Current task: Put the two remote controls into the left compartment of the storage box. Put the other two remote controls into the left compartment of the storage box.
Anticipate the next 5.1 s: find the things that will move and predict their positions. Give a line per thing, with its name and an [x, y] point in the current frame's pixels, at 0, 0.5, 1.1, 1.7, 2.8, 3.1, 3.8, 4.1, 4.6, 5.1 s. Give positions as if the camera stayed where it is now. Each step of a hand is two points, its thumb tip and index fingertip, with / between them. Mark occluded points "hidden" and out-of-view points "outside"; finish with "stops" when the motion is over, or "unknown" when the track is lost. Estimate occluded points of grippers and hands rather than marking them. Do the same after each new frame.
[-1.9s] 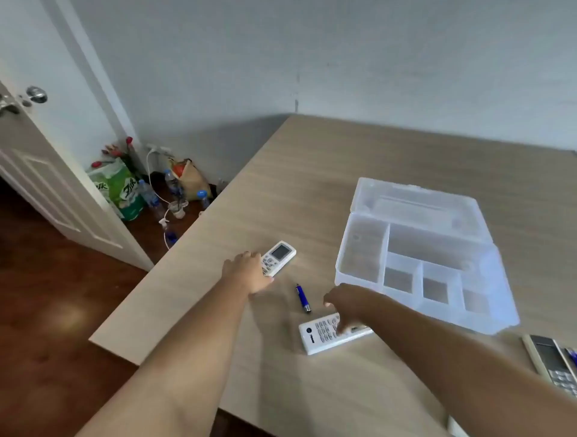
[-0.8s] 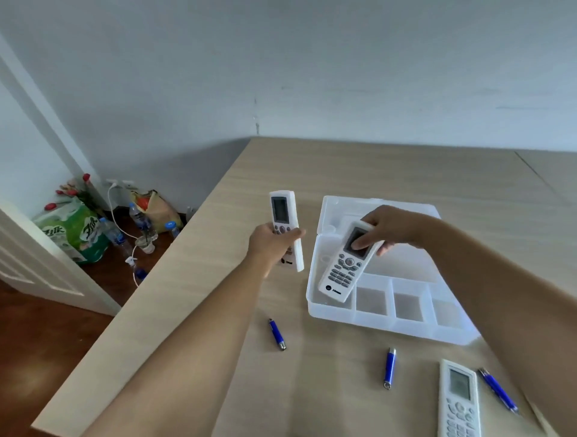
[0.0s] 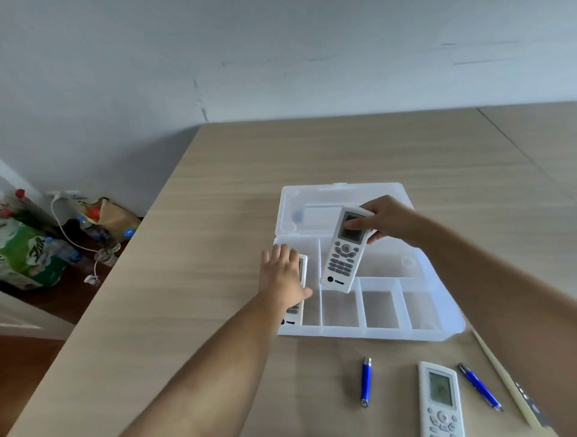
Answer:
white remote control: [295, 290] [283, 297] hidden hidden hidden hidden hidden hidden hidden hidden
white remote control: [347, 249] [328, 245] [284, 288] [280, 293] [298, 294] [298, 294] [298, 294] hidden hidden hidden
white remote control: [441, 410] [441, 410] [441, 410] [441, 410] [431, 419] [424, 412] [353, 281] [290, 278] [288, 289] [287, 290]
black and gold remote control: [518, 393] [518, 393] [518, 393] [518, 393] [534, 387] [528, 382] [489, 300] [375, 275] [333, 270] [326, 270]
left hand: [307, 287]/[291, 248] [279, 272]/[263, 243] [266, 283]/[272, 290] [264, 285]/[276, 292] [479, 427]/[424, 348] [460, 428]/[416, 347] [385, 264]/[357, 230] [310, 261]/[287, 239] [305, 271]/[286, 245] [302, 278]/[289, 243]
right hand: [346, 227]/[347, 227] [327, 214]/[335, 217] [295, 259]/[297, 262] [295, 291]/[291, 290] [519, 374]/[524, 360] [506, 385]/[526, 357] [463, 257]/[459, 268] [368, 245]/[368, 254] [334, 249]/[335, 231] [332, 246]/[330, 234]

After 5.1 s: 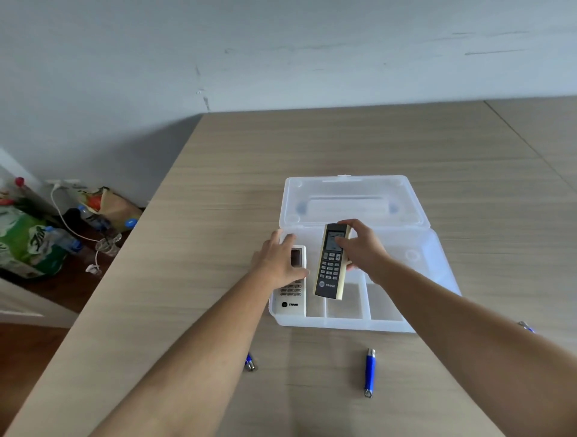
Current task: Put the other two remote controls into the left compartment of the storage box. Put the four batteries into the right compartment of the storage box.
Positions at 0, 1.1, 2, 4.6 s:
black and gold remote control: [332, 261] [316, 285] stops
blue battery: [250, 361] [250, 361] hidden [433, 311]
blue battery: [370, 372] [370, 372] [369, 369] [455, 311]
left hand: [307, 269]/[294, 235] [268, 272]/[274, 279] [247, 337]/[240, 352] [431, 291]/[423, 296]
right hand: [338, 238]/[336, 225] [310, 273]/[315, 246] [370, 353]/[388, 375] [476, 313]/[470, 319]

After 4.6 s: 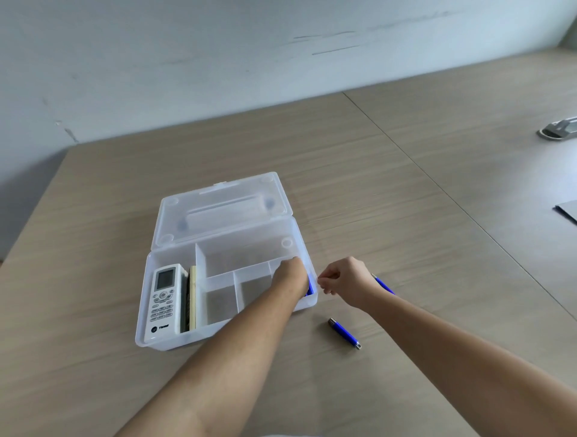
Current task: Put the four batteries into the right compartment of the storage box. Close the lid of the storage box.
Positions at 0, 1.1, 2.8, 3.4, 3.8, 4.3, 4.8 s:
blue battery: [344, 333] [348, 337] [294, 288] stops
blue battery: [384, 286] [377, 286] [308, 260] [288, 287] stops
left hand: [299, 271]/[298, 276] [335, 325]/[339, 325] [282, 273]/[281, 271] [270, 295]/[271, 293] [275, 288]/[273, 292] [231, 251]/[237, 257] [166, 232]/[151, 244]
right hand: [324, 280]/[322, 286] [386, 290]/[379, 282] [307, 260]/[303, 244] [293, 277]/[287, 273] [292, 286]/[295, 282] [293, 228]/[289, 233] [269, 204]/[281, 206]

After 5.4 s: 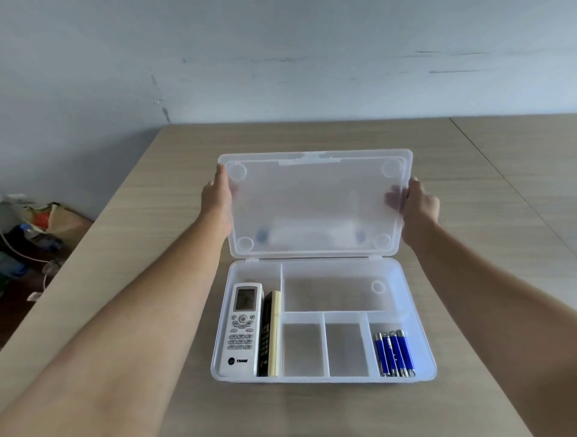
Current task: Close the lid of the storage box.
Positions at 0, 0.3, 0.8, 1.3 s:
clear plastic storage box lid: [316, 204] [322, 233] [322, 324] [320, 323]
left hand: [223, 160]/[236, 181] [201, 208]/[214, 215] [238, 349]/[227, 314] [301, 362]/[278, 314]
right hand: [409, 181]/[393, 192] [440, 206]/[429, 208] [410, 332]/[414, 311] [347, 364]/[362, 319]

